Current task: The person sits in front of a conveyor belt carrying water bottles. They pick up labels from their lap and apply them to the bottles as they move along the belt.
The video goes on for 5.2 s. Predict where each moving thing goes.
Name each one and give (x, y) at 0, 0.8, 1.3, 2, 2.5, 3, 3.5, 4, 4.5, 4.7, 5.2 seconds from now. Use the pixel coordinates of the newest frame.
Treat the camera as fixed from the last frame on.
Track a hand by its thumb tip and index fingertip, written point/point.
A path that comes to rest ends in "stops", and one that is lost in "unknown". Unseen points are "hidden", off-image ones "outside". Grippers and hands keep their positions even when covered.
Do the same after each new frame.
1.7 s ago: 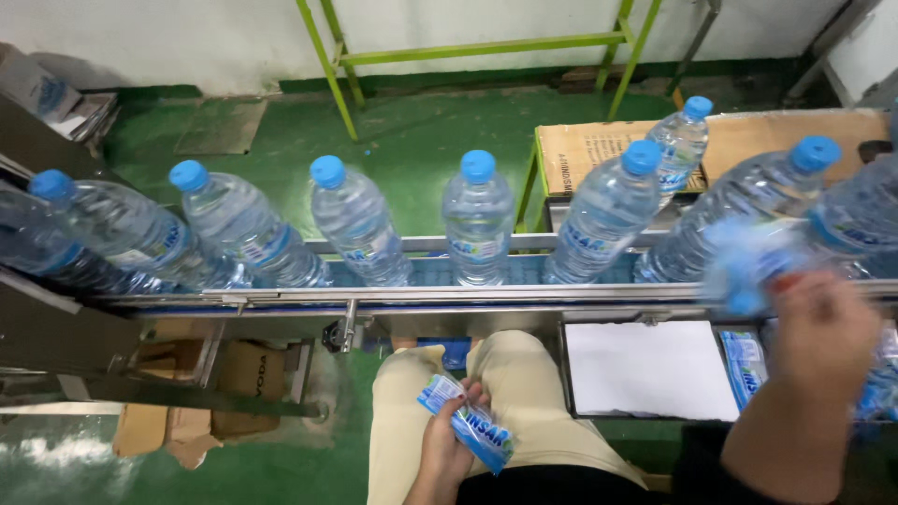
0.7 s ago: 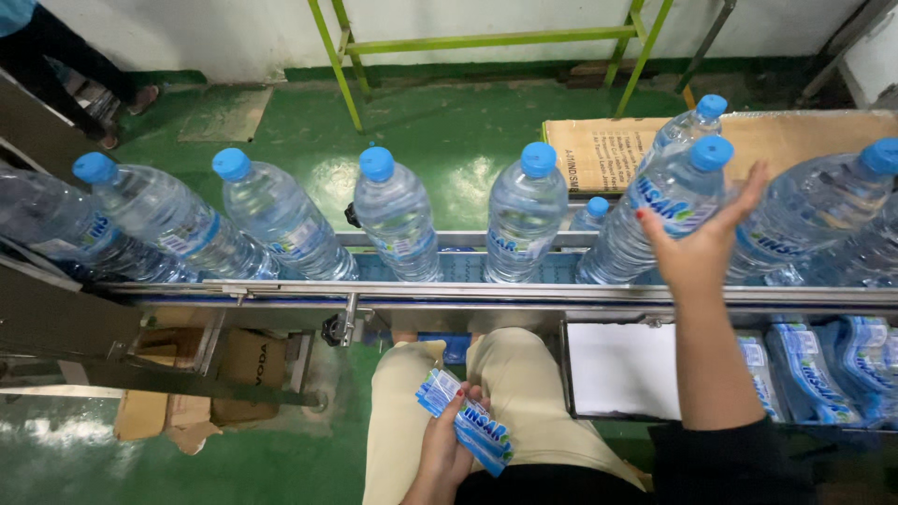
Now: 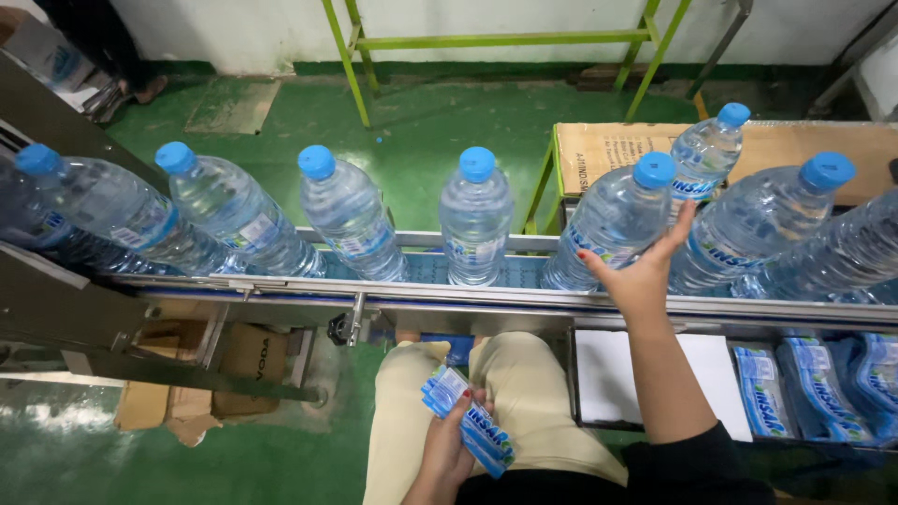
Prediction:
first bunch of blue labels: (470, 421) (459, 396) (327, 254) (311, 257) (449, 379) (489, 402) (500, 408) (456, 266) (435, 251) (424, 317) hidden
blue sleeve label: (603, 250) (314, 230) stops
blue sleeve label: hidden (517, 368) (556, 343) (692, 255) (549, 242) stops
blue sleeve label: hidden hidden hidden hidden hidden hidden (525, 396) outside (761, 216) (716, 238) (485, 231)
left hand: (468, 395)/(472, 389) (464, 367)/(462, 371) (376, 247)/(301, 228) (338, 246)/(279, 236) (446, 357)/(441, 344) (494, 375)/(487, 373) (504, 378)/(496, 368) (502, 272)/(443, 229) (479, 247)/(415, 211) (441, 294)/(415, 271) (498, 356)/(486, 336)
right hand: (583, 251)/(693, 204) (552, 399)/(549, 377) unknown

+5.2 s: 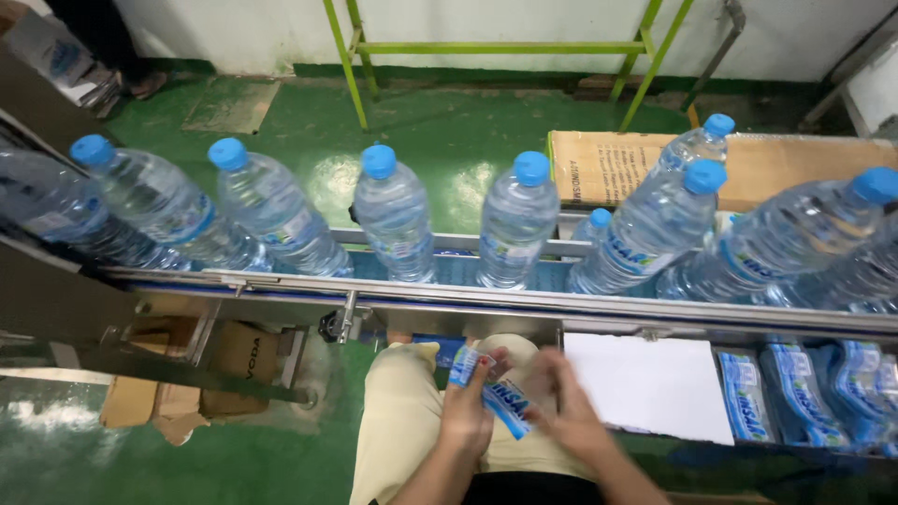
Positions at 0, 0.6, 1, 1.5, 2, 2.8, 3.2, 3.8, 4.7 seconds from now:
second bunch of blue labels: (745, 396) (745, 396) (745, 396) (745, 396) (745, 396) (745, 396) (745, 396) (727, 371) (502, 429)
blue sleeve label: (491, 391) (561, 359) (676, 290) (823, 203) (727, 243) (643, 255) (581, 251) (581, 251) hidden
left hand: (486, 360)/(475, 340) (479, 367)/(494, 356) (487, 371)/(492, 359) (483, 372)/(481, 369) (481, 381)/(482, 377) (479, 387)/(477, 382) (471, 392)/(471, 388) (472, 397)/(470, 392) (509, 430)/(522, 416)
right hand: (526, 409)/(542, 354) (609, 405)/(592, 380) outside (855, 188)/(856, 187) (719, 233)/(839, 228) (609, 254)/(716, 209) (657, 291)/(696, 262) (705, 381)/(748, 377) (508, 403)/(507, 378)

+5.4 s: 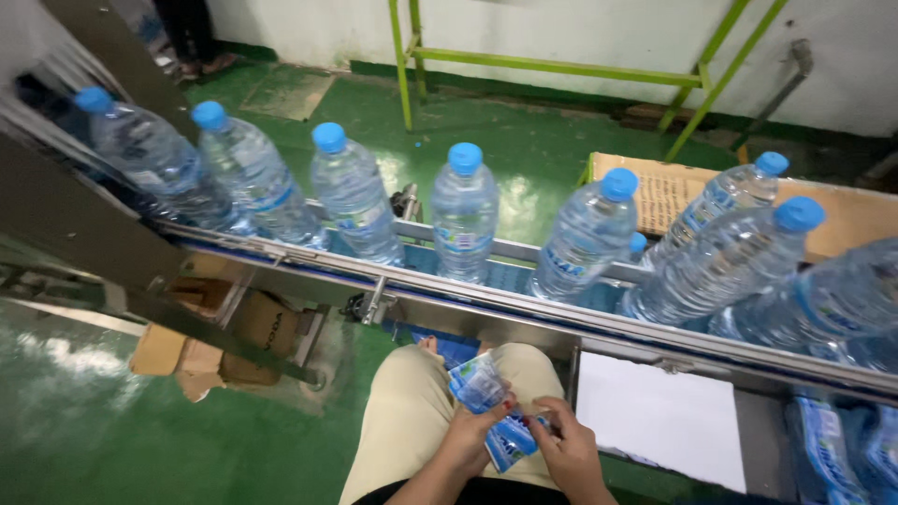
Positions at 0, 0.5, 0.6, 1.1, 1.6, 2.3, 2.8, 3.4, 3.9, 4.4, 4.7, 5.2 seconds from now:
second bunch of blue labels: (491, 411) (487, 413) (486, 412) (454, 405) (448, 404) stops
blue sleeve label: hidden hidden (497, 410) (690, 251) (492, 234) (447, 260) (273, 191) stops
blue sleeve label: hidden hidden hidden hidden hidden hidden hidden (546, 367) (643, 190) (549, 217) (528, 233) (471, 240)
left hand: (511, 402)/(506, 386) (500, 400)/(499, 391) (503, 395)/(500, 392) (467, 389)/(469, 380) (459, 385)/(458, 382) (453, 386)/(452, 380) (468, 385)/(464, 387) (460, 383)/(461, 380) stops
right hand: (531, 422)/(536, 408) (530, 418)/(529, 417) (532, 417)/(528, 415) (807, 232)/(781, 268) (588, 215)/(641, 165) (502, 243)/(581, 192) (458, 418)/(461, 387) (588, 358)/(582, 359) (691, 200)/(695, 215) (577, 228)/(644, 168) (543, 234)/(634, 179) (511, 263)/(596, 207)

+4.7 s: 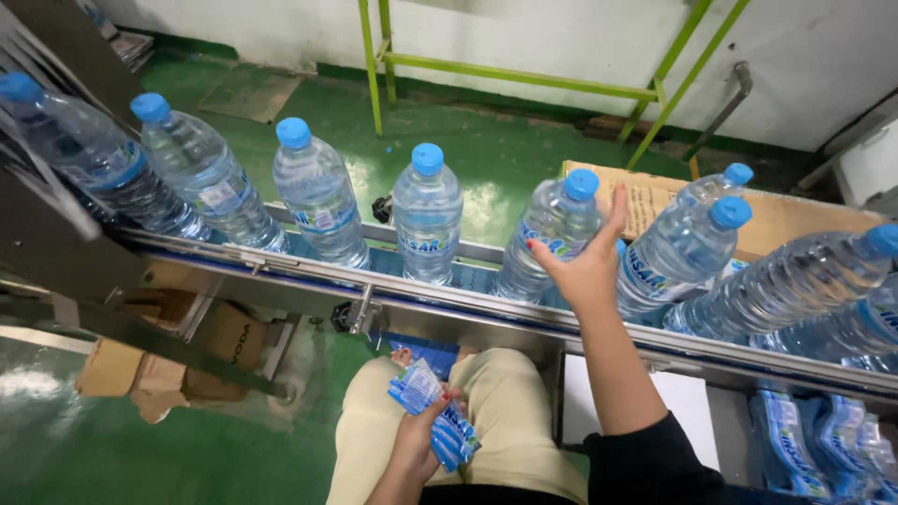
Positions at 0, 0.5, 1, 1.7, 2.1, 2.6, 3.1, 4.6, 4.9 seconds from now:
second bunch of blue labels: (435, 414) (430, 415) (454, 423) (439, 419) (436, 413) (436, 415) (433, 417) (441, 422) (440, 422)
blue sleeve label: (550, 245) (201, 176) stops
blue sleeve label: hidden hidden (482, 416) (838, 223) (652, 274) (575, 272) (180, 186) stops
blue sleeve label: hidden hidden hidden hidden hidden hidden hidden (679, 237) (681, 194)
left hand: (447, 399)/(445, 387) (447, 399)/(440, 389) (465, 403)/(459, 398) (450, 400)/(449, 389) (447, 394)/(445, 383) (447, 399)/(447, 387) (446, 400)/(443, 388) stops
right hand: (534, 243)/(621, 191) (502, 272)/(584, 217) (491, 416)/(494, 413) (756, 221)/(742, 231) (594, 249)/(689, 195) (548, 267)/(633, 207) (514, 288)/(597, 232) (668, 248)/(727, 202) (681, 226)/(717, 206)

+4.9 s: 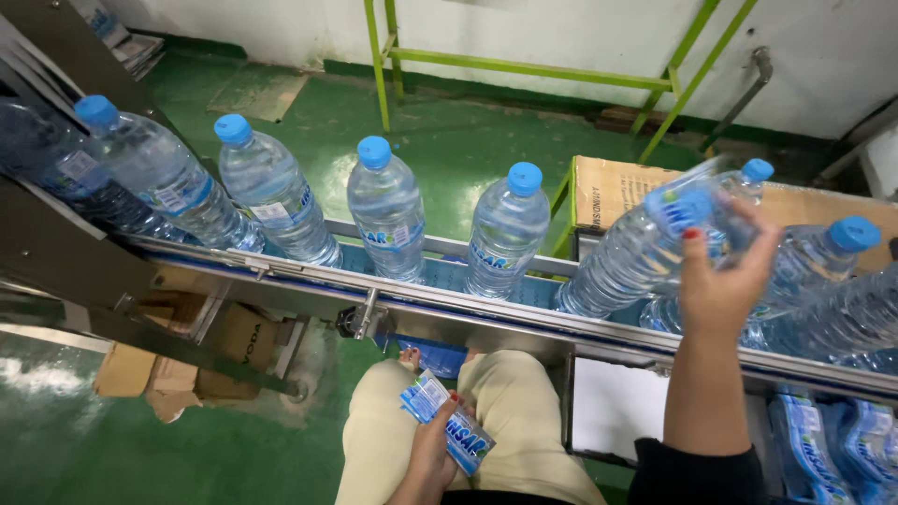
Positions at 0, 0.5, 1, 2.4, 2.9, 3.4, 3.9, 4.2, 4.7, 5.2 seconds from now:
second bunch of blue labels: (448, 422) (451, 423) (447, 419) (443, 417) (446, 419) (433, 405) (429, 413) (420, 418) (448, 417) (447, 423)
blue sleeve label: (688, 203) (606, 238) (539, 259) (244, 229) stops
blue sleeve label: hidden hidden hidden (839, 244) (644, 256) (575, 271) (315, 209) stops
left hand: (454, 401)/(453, 395) (460, 400)/(459, 394) (455, 400)/(454, 390) (447, 397)/(448, 393) (450, 397)/(449, 391) (452, 391)/(444, 382) (446, 393)/(438, 387) (434, 398)/(425, 383) (466, 401)/(460, 396) (456, 404)/(455, 395)
right hand: (692, 226)/(731, 204) (615, 231)/(686, 179) (528, 253)/(608, 194) (880, 265)/(865, 279) (622, 252)/(710, 189) (568, 264)/(668, 221) (472, 313)/(502, 265) (414, 295)/(445, 239) (478, 422)/(478, 409) (819, 308)/(806, 315)

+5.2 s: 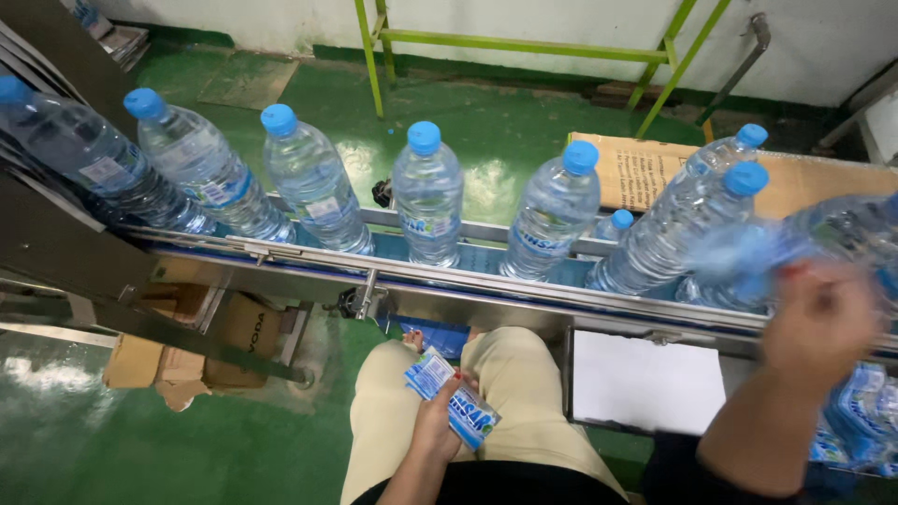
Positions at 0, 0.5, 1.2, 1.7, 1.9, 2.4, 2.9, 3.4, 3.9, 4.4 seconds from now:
blue sleeve label: (744, 255) (644, 223) (554, 209) stops
right hand: (813, 267)/(800, 276) (630, 224)/(708, 153) (585, 262)/(673, 222) (462, 380)/(459, 376) (452, 403)/(451, 371) (452, 408)/(446, 393) (448, 405)/(445, 383) (452, 408)/(451, 379) (454, 395)/(462, 384) (462, 391)/(461, 389)

